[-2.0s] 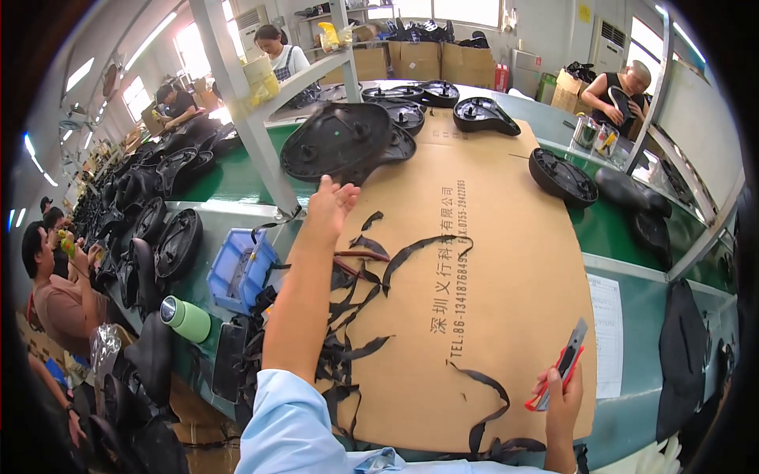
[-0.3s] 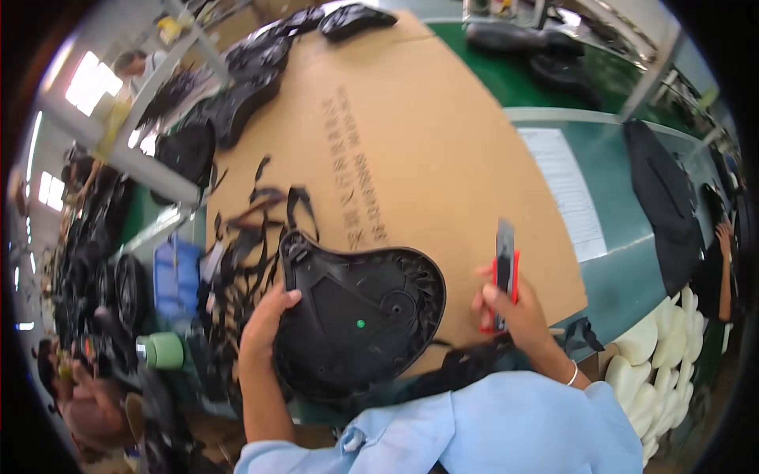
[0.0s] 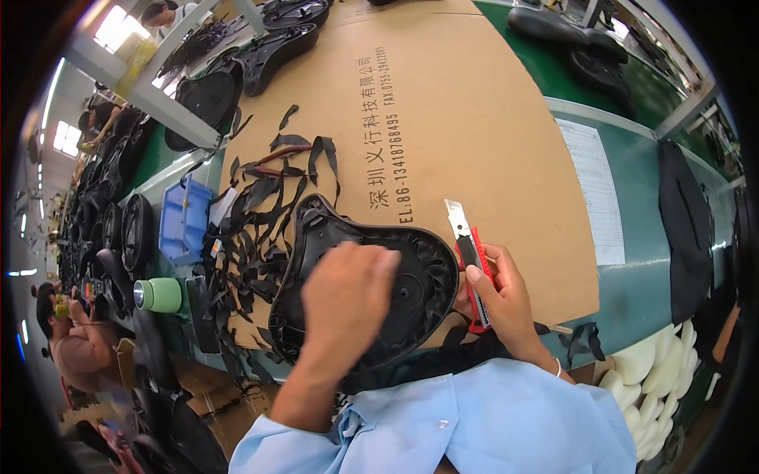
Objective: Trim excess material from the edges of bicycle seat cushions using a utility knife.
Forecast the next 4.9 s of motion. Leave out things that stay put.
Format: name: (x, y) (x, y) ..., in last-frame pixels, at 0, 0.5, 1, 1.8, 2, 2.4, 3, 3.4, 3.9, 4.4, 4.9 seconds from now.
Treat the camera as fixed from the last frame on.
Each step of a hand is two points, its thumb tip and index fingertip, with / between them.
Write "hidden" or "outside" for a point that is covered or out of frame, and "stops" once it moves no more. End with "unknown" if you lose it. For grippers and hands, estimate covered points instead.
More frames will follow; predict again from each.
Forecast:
red utility knife: (471, 263) (472, 261) (453, 259) (415, 217) (429, 236) (432, 241) (423, 220) (428, 242) (435, 238) (436, 236) (455, 290)
black bicycle seat: (362, 296) (349, 291) (346, 288) (323, 271) (319, 257) (340, 256) (350, 265) (339, 258) (351, 263) stops
black strip of seat material: hidden hidden hidden hidden hidden hidden hidden hidden hidden (390, 228) (334, 168)
left hand: (395, 259)/(380, 261) (427, 262)/(416, 278) (421, 271)/(409, 289) (330, 144)/(337, 169) (311, 147)/(308, 161) (312, 142)/(324, 135) (376, 211)/(363, 207) (310, 153)/(318, 159) (379, 237)/(364, 223) (392, 219)/(390, 210) (325, 162)/(319, 176)
right hand: (472, 266)/(469, 253) (497, 271)/(478, 234) (499, 276)/(460, 240) (462, 247)/(417, 201) (470, 267)/(434, 217) (457, 275)/(439, 227) (450, 235)/(420, 201) (455, 269)/(432, 226) (459, 252)/(438, 218) (463, 253)/(432, 218) (483, 318)/(463, 274)

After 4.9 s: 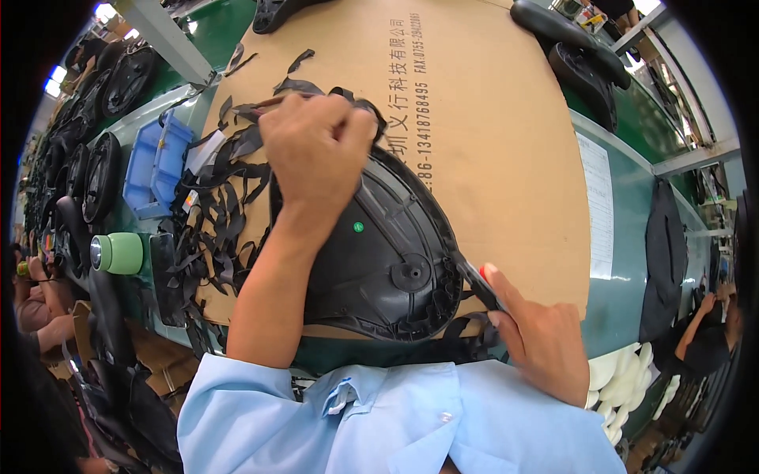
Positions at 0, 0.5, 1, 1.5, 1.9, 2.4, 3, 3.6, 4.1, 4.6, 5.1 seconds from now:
red utility knife: (479, 284) (458, 209) (495, 251) (483, 265) (484, 325) (578, 196) (568, 137) (605, 123) (640, 266) (661, 273) (677, 267)
black bicycle seat: (358, 239) (371, 301) (372, 304) (363, 312) (353, 317) (372, 230) (215, 16) stops
black bicycle seat: (584, 81) (584, 81) (584, 81) (584, 81) (584, 81) (584, 81) (584, 81) (603, 99) (624, 207) (627, 217) (646, 217)
black strip of seat material: (372, 124) (300, 215) (302, 191) (314, 233) (147, 312) hidden hidden hidden hidden hidden hidden
left hand: (364, 115)/(351, 129) (264, 172)/(320, 226) (294, 165)/(284, 164) (271, 165)/(284, 208) (85, 278)/(98, 304) (326, 155)/(334, 179) (442, 132)/(440, 144) (463, 140)/(459, 143) (450, 138)/(448, 143) (437, 136)/(434, 143) (435, 137)/(434, 146)
right hand: (502, 317)/(492, 269) (489, 218)/(448, 192) (527, 273)/(497, 232) (512, 290)/(488, 244) (490, 346)/(496, 293) (561, 198)/(578, 168) (556, 140)/(560, 137) (598, 112)/(600, 114) (634, 259)/(633, 258) (653, 261)/(651, 268) (663, 259)/(676, 266)

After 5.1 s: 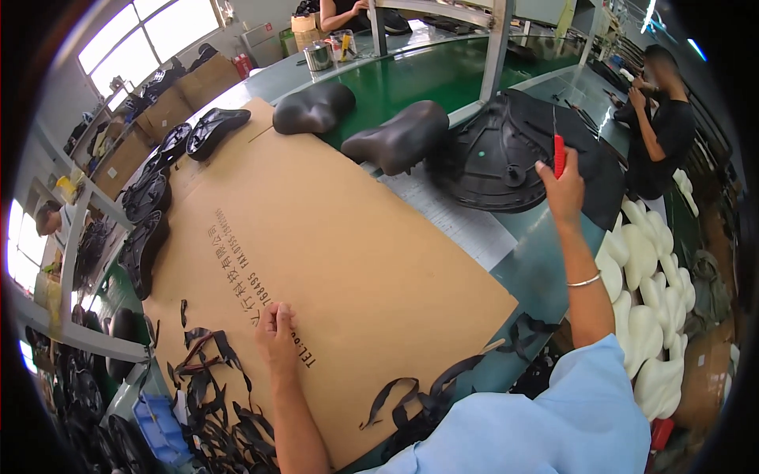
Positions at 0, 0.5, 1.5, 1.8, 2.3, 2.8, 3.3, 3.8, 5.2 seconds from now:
red utility knife: (559, 154) (545, 179) (340, 132) (330, 106) (327, 154) (326, 180) (364, 312) (392, 303) (405, 383)
black bicycle seat: (492, 160) (436, 255) (117, 310) (117, 310) (117, 310) (117, 310) (117, 310) (117, 310) hidden
black bicycle seat: (313, 109) (313, 109) (301, 109) (305, 112) (311, 129) (304, 152) (293, 264) (308, 412) (287, 438)
left hand: (282, 305)/(289, 309) (311, 303)/(317, 291) (244, 273)/(242, 273) (245, 275)/(245, 276) (245, 272)/(245, 273) (253, 261)/(236, 261) (323, 319)/(271, 291) (259, 407)/(273, 402) (353, 396)/(351, 413)
right hand: (541, 167)/(557, 155) (511, 206)/(523, 191) (325, 125)/(332, 120) (319, 101)/(321, 98) (312, 146)/(318, 139) (312, 184)/(309, 175) (355, 353)/(309, 309) (382, 323)/(378, 298) (441, 392)/(395, 378)

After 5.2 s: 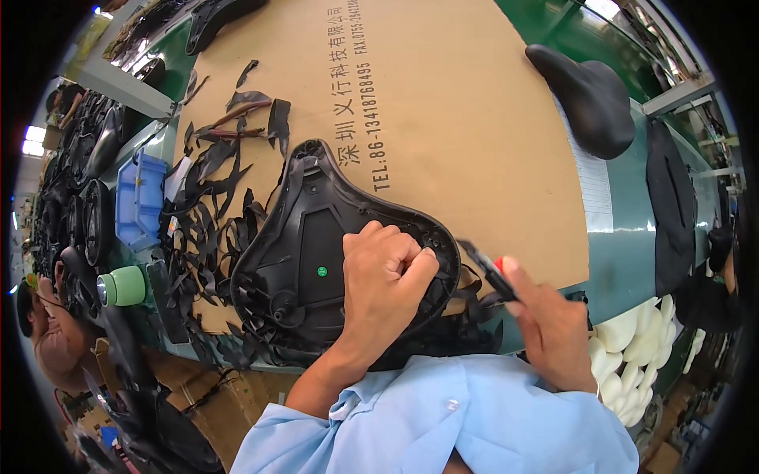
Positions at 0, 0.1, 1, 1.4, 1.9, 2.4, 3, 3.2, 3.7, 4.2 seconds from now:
red utility knife: (492, 275) (466, 260) (448, 197) (426, 198) (427, 190) (453, 264) (492, 97) (389, 134) (417, 192) (459, 209)
black bicycle seat: (336, 263) (337, 262) (316, 250) (312, 248) (316, 251) (344, 275) (340, 248) (342, 241) (332, 237) (343, 240)
black strip of seat material: hidden hidden hidden hidden hidden hidden (454, 149) (400, 143) (307, 142) hidden
left hand: (426, 252)/(410, 272) (426, 256)/(411, 275) (384, 185)/(362, 176) (372, 160)/(360, 179) (319, 139)/(311, 133) (309, 183)/(301, 199) (285, 184)/(271, 182) (389, 177)/(379, 156) (306, 132)/(311, 130) (293, 229)/(288, 221)
right hand: (511, 310)/(498, 263) (503, 291)/(488, 241) (477, 228)/(452, 181) (467, 235)/(427, 181) (466, 221)/(440, 167) (488, 299)/(470, 244) (477, 139)/(470, 99) (397, 176)/(397, 136) (457, 224)/(421, 178) (460, 224)/(460, 203)

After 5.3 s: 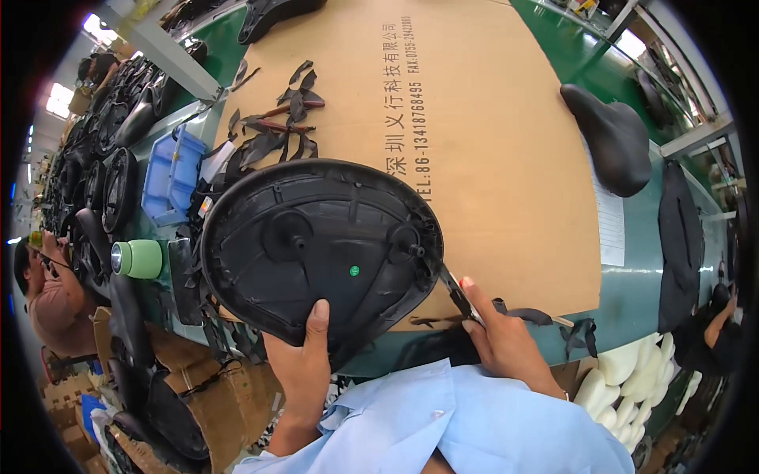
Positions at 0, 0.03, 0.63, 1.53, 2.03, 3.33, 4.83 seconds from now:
red utility knife: (459, 296) (456, 299) (455, 145) (463, 213) (487, 193) (600, 185) (650, 180)
black bicycle seat: (326, 255) (322, 256) (356, 255) (395, 276) (402, 286) (227, 33) (227, 33)
black strip of seat material: hidden hidden hidden (407, 165) (365, 169) (363, 201) (363, 201)
left hand: (317, 304)/(278, 283) (319, 312)/(278, 291) (380, 322)/(398, 331) (406, 171)/(398, 200) (338, 159)/(325, 210) (379, 133)/(371, 123) (364, 178)/(366, 157)
right hand: (472, 321)/(467, 275) (473, 325)/(469, 279) (442, 179)/(435, 147) (490, 243)/(470, 200) (456, 240)/(487, 188) (589, 177)/(597, 169) (647, 163)/(642, 170)

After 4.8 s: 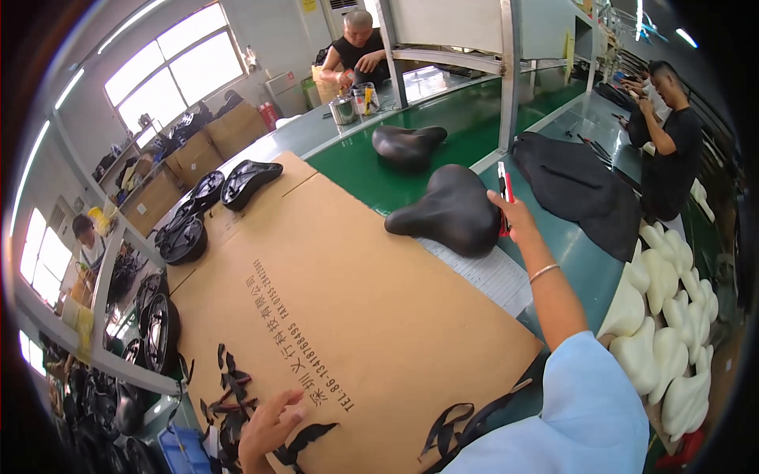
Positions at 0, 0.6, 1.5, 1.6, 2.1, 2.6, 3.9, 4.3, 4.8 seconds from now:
red utility knife: (504, 199) (397, 460) (434, 389) (433, 398) (442, 421) (444, 429) (366, 399) (374, 400) (398, 408)
black bicycle seat: (451, 212) (349, 383) (345, 466) (346, 464) (338, 463) (331, 463) (340, 455) (326, 443) (314, 444)
left hand: (305, 414)/(299, 397) (280, 408)/(277, 389) (394, 414)/(386, 425) (396, 416)/(389, 425) (383, 428)/(384, 445) (367, 433)/(373, 454) (321, 388)/(319, 394) (324, 397)/(315, 389) (300, 392)/(302, 404)
right hand: (489, 192)/(493, 199) (414, 434)/(405, 430) (445, 400)/(429, 375) (451, 404)/(428, 383) (483, 420)/(437, 414) (484, 434)/(439, 420) (397, 403)/(359, 387) (406, 399)/(369, 389) (431, 416)/(396, 394)

